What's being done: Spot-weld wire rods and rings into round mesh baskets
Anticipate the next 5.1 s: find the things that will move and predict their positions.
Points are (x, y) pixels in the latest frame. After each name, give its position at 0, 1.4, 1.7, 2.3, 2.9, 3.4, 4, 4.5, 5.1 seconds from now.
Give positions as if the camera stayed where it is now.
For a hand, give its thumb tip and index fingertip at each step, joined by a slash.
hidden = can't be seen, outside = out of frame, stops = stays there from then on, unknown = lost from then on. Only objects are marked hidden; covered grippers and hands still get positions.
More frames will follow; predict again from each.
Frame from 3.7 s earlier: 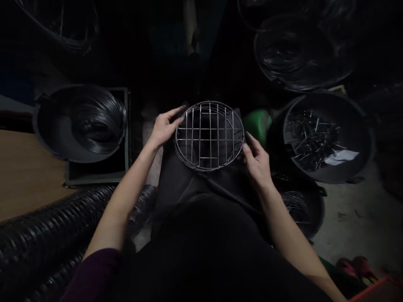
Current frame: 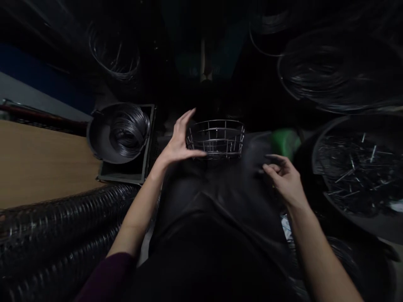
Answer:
round wire mesh basket: (215, 140) (205, 111) (206, 111) (206, 94) (203, 91) (202, 97) (202, 89) (202, 85) (192, 107)
short wire rod: (267, 167) (202, 120) (202, 120) (202, 100) (200, 96) hidden hidden hidden hidden
left hand: (211, 157)/(202, 114) (197, 131)/(194, 99) (197, 129)/(194, 99) (196, 112)/(195, 82) (195, 109)/(194, 78) (197, 109)/(194, 75) (198, 93)/(192, 57) (184, 101)/(165, 71) (188, 125)/(180, 94)
right hand: (255, 165)/(259, 159) (206, 129)/(200, 116) (205, 126)/(201, 117) (208, 107)/(202, 100) (207, 102)/(202, 95) (216, 95)/(216, 94) (215, 74)/(218, 75) (258, 111)/(245, 120) (198, 127)/(204, 128)

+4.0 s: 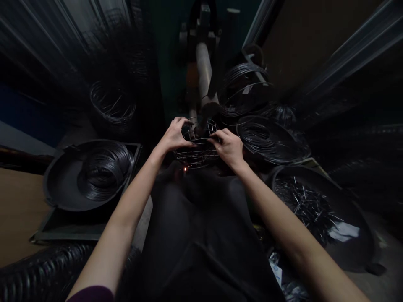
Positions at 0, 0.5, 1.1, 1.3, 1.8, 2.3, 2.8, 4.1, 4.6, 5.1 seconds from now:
round wire mesh basket: (198, 145) (197, 142) (195, 159) (200, 160) (200, 154) (199, 150) (198, 148) (190, 131) (197, 148) (205, 165)
short wire rod: hidden hidden (202, 174) (197, 167) (200, 158) (199, 153) hidden hidden hidden hidden
left hand: (195, 147)/(192, 125) (183, 151)/(168, 128) (188, 172)/(184, 148) (193, 172)/(192, 150) (195, 164)/(196, 145) (196, 159)/(195, 138) (196, 152)/(194, 131) (178, 157)/(167, 125) (180, 167)/(165, 137) (197, 179)/(199, 158)
right hand: (209, 138)/(210, 139) (242, 168)/(232, 172) (203, 177)/(204, 177) (198, 169)/(198, 165) (206, 163)/(200, 158) (204, 156)/(200, 152) (208, 148)/(207, 145) (287, 199)/(291, 198) (252, 174)/(256, 175) (216, 178)/(212, 177)

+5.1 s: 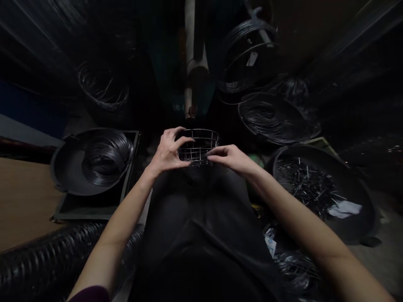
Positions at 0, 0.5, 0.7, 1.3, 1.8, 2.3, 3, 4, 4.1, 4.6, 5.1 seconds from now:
round wire mesh basket: (197, 147) (193, 141) (193, 136) (191, 132) (192, 132) (189, 124) (180, 129) (195, 135) (195, 134) (192, 134) (191, 128)
short wire rod: (206, 156) (193, 147) (193, 140) (191, 135) hidden hidden hidden hidden hidden hidden hidden
left hand: (191, 162)/(191, 140) (186, 154)/(187, 131) (186, 148)/(186, 125) (185, 144)/(185, 120) (185, 138)/(184, 115) (184, 123)/(179, 100) (170, 142)/(150, 114) (189, 146)/(188, 124) (189, 144)/(187, 122) (187, 139)/(183, 118) (188, 129)/(181, 101)
right hand: (208, 160)/(206, 159) (198, 150)/(191, 145) (199, 143)/(192, 138) (196, 139)/(191, 134) (202, 131)/(202, 130) (200, 116)/(200, 115) (227, 179)/(224, 173) (200, 143)/(195, 139) (199, 141)/(194, 138) (197, 137)/(192, 132) (202, 123)/(199, 123)

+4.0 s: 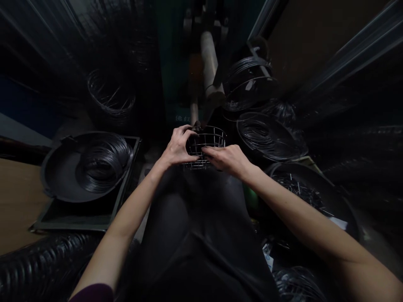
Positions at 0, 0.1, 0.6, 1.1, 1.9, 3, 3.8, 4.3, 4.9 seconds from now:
round wire mesh basket: (203, 147) (203, 146) (200, 146) (199, 140) (199, 131) (187, 125) (188, 151) (192, 155) (202, 150)
left hand: (196, 156)/(197, 136) (196, 155)/(196, 135) (194, 150)/(193, 130) (196, 141)/(192, 115) (196, 137)/(186, 102) (174, 154)/(168, 121) (174, 165)/(173, 145) (182, 169)/(184, 149) (190, 162)/(194, 140)
right hand: (207, 155)/(202, 150) (207, 153)/(202, 149) (205, 149)/(199, 143) (210, 136)/(207, 136) (241, 133)/(237, 130) (280, 192)/(278, 189) (198, 164)/(196, 164) (194, 169)/(193, 157) (211, 160)/(200, 152)

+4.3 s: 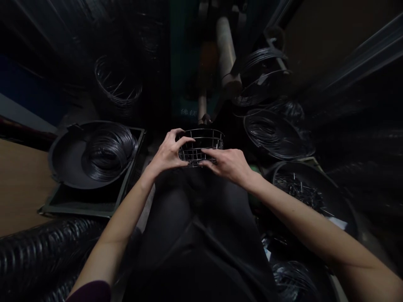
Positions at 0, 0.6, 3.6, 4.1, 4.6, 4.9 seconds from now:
round wire mesh basket: (200, 148) (210, 143) hidden (221, 140) (211, 142) (207, 144)
left hand: (188, 161)/(193, 141) (197, 155)/(202, 133) unknown
right hand: (202, 161)/(201, 150) (219, 153)/(207, 146) unknown

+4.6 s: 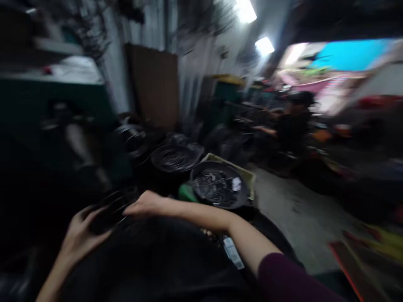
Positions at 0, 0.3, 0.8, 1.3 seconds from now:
right hand: (132, 215)/(130, 216) (127, 215)/(121, 213) (125, 214)/(117, 213) (119, 207)/(115, 205)

